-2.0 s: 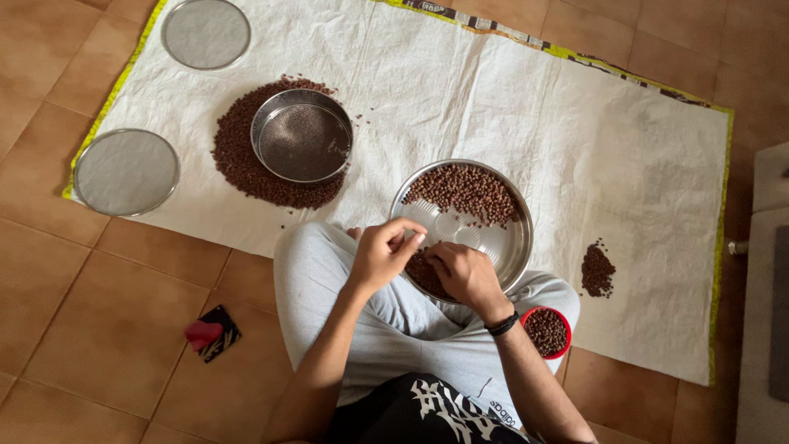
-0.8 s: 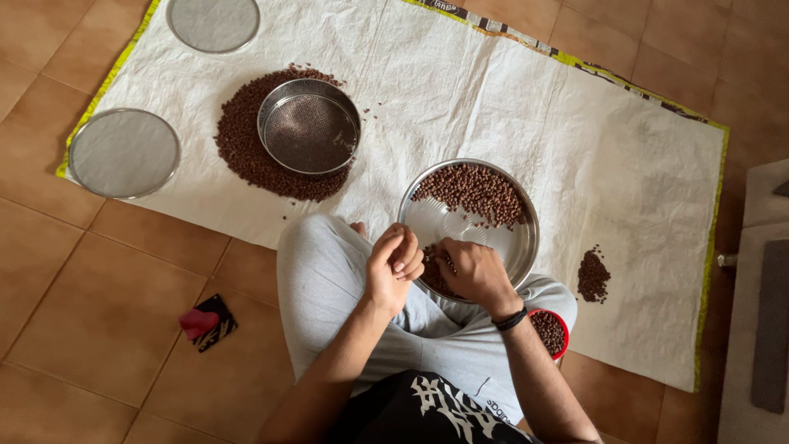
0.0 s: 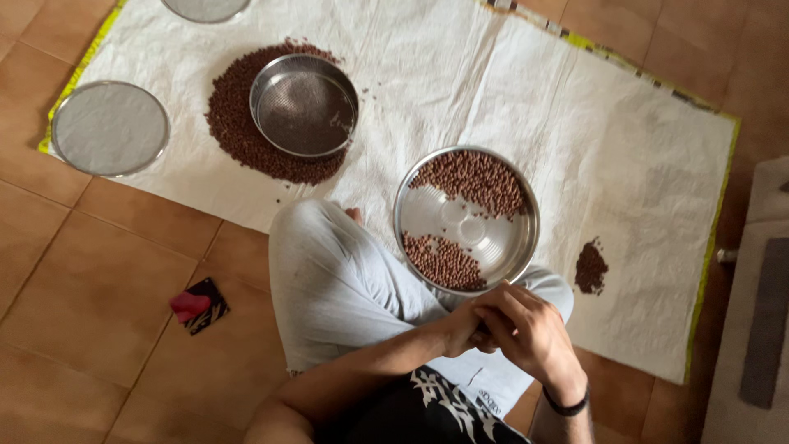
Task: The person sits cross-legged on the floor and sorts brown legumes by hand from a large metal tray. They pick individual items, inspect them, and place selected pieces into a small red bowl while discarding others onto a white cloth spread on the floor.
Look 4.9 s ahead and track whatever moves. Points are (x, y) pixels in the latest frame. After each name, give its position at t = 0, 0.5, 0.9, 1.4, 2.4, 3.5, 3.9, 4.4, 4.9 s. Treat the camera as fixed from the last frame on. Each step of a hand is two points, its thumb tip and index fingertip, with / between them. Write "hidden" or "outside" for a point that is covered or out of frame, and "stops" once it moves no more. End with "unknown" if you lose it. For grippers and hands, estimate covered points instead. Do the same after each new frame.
left hand: (502, 288)/(498, 320) (495, 322)/(484, 351) (451, 348)/(439, 347) (458, 328)/(443, 330) (464, 293)/(464, 319) (452, 319)/(443, 333) (459, 321)/(447, 335) (461, 323)/(455, 354) (493, 307)/(481, 343)
right hand: (483, 311)/(484, 302) (486, 362)/(476, 349) (492, 327)/(500, 332) (458, 295)/(450, 285) (458, 303)/(462, 301) (455, 309)/(457, 308) (456, 315)/(458, 316) (469, 335)/(466, 322) (545, 278)/(546, 273)

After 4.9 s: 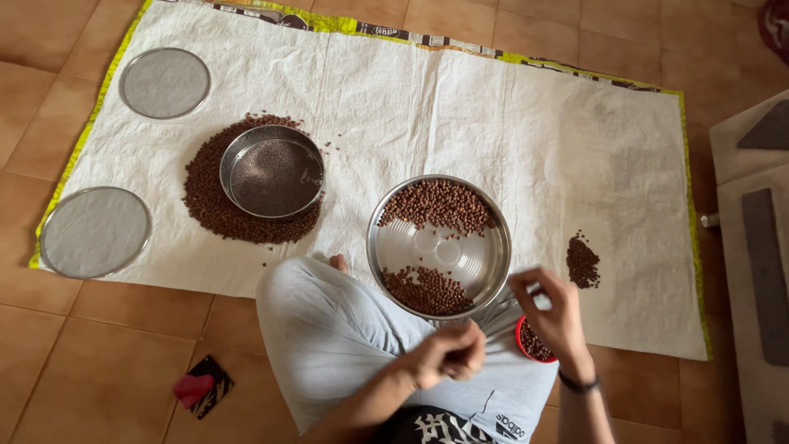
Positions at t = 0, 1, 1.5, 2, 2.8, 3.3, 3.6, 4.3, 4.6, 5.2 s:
left hand: (468, 325)/(465, 363) (435, 235)/(441, 256) (411, 209)/(418, 226) (428, 219)/(429, 216) (421, 223)/(432, 215) (424, 223)/(435, 217) (429, 222)/(434, 217) (427, 223)/(434, 220) (424, 227)/(435, 220) (433, 218)/(434, 223)
right hand: (514, 286)/(513, 281) (488, 234)/(479, 215) (479, 266)/(484, 259) (522, 254)/(516, 244) (507, 230)/(501, 227) (468, 227)/(465, 222) (474, 226)/(473, 224) (449, 222)/(448, 223) (450, 228)/(450, 224) (474, 233)/(467, 229)

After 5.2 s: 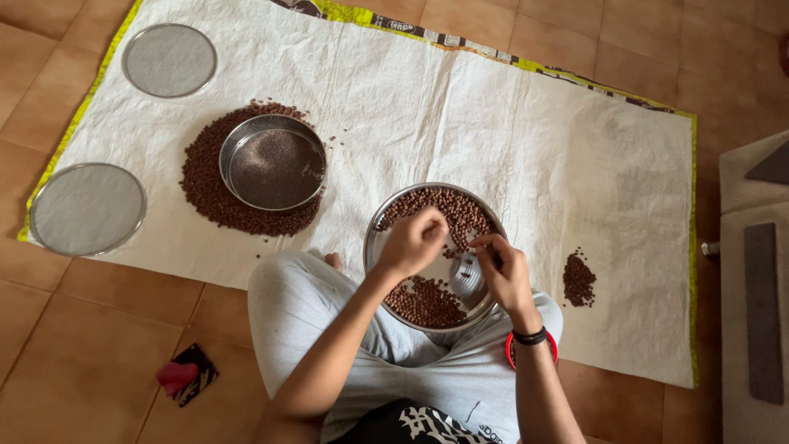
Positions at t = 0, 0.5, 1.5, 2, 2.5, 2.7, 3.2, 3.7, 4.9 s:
left hand: (440, 229)/(441, 234) (430, 228)/(427, 234) (421, 241)/(429, 239) (424, 236)/(433, 232) (438, 273)/(443, 296) (435, 304)/(458, 313) (446, 268)/(449, 286) (445, 236)/(438, 235) (458, 226)/(459, 233)
right hand: (480, 249)/(473, 244) (477, 247)/(467, 232) (455, 245)/(453, 239) (459, 246)/(457, 240) (475, 287)/(461, 275) (441, 318)/(430, 302) (492, 258)/(488, 248) (497, 242)/(491, 230) (508, 246)/(509, 243)

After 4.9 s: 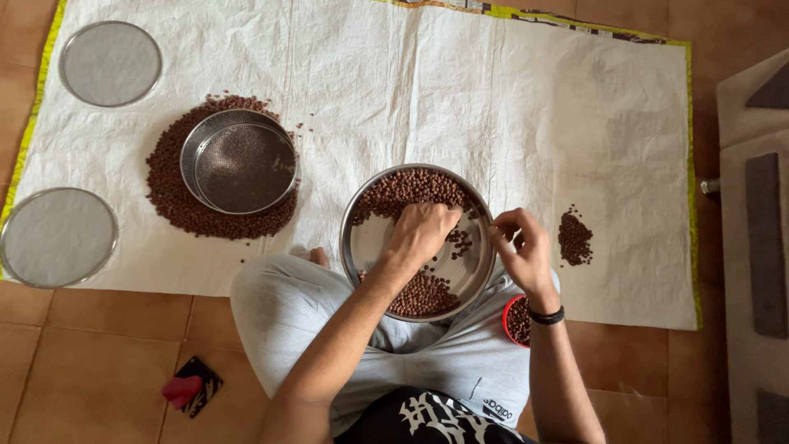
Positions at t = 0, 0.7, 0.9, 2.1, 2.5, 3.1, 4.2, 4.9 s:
left hand: (439, 208)/(441, 215) (394, 201)/(401, 215) (437, 207)/(430, 209) (422, 215)/(419, 220) (422, 215)/(418, 223) (425, 216)/(426, 230) (415, 227)/(420, 234) (402, 226)/(401, 236)
right hand: (493, 229)/(494, 225) (459, 219)/(457, 217) (472, 220)/(470, 216) (468, 246)/(465, 241) (454, 232)/(452, 226) (468, 233)/(466, 231) (449, 237)/(449, 231) (432, 234)/(428, 230)

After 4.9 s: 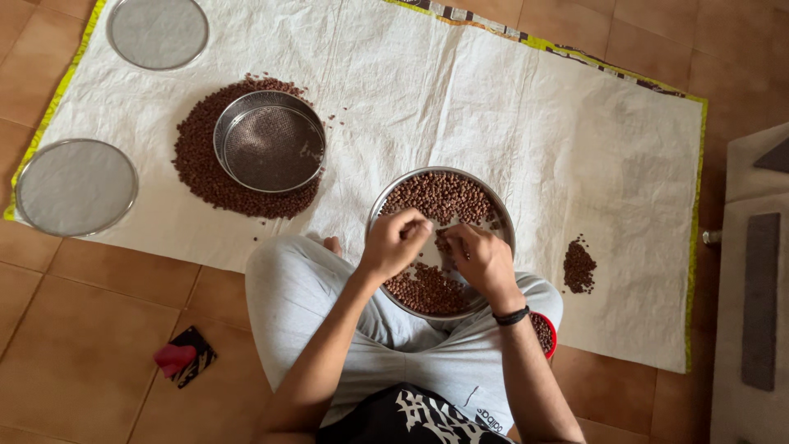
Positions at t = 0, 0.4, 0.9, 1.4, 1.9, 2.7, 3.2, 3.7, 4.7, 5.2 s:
left hand: (427, 226)/(422, 235) (420, 223)/(429, 229) (428, 225)/(432, 232) (439, 229)/(430, 231) (430, 227)/(443, 226) (407, 208)/(415, 221) (442, 218)/(437, 217) (435, 211)/(443, 209) (416, 203)/(419, 219) (418, 207)/(411, 208)
right hand: (452, 237)/(449, 232) (465, 233)/(460, 225) (482, 233)/(479, 225) (475, 229)/(474, 224) (468, 231)/(473, 227) (485, 232)/(485, 229) (495, 228)/(494, 236) (465, 228)/(456, 207) (455, 221)/(453, 217) (450, 223)/(456, 223)

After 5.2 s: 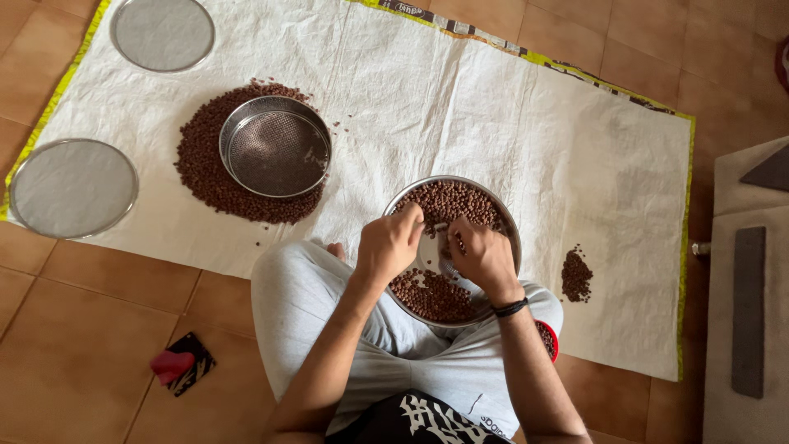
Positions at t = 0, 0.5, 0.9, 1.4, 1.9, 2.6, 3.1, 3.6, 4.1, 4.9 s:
left hand: (422, 218)/(415, 219) (414, 222)/(418, 223) (422, 225)/(420, 227) (408, 218)/(405, 227) (411, 227)/(422, 214) (411, 224)/(414, 227) (417, 219)/(413, 220) (406, 211)/(409, 223) (397, 222)/(404, 219) (413, 220)/(412, 228)
right hand: (453, 235)/(458, 234) (450, 236)/(445, 229) (454, 235)/(446, 225) (438, 225)/(436, 223) (439, 228)/(436, 223) (443, 224)/(439, 223) (431, 228)/(431, 224) (425, 229)/(421, 226) (454, 222)/(446, 223) (459, 221)/(454, 224)

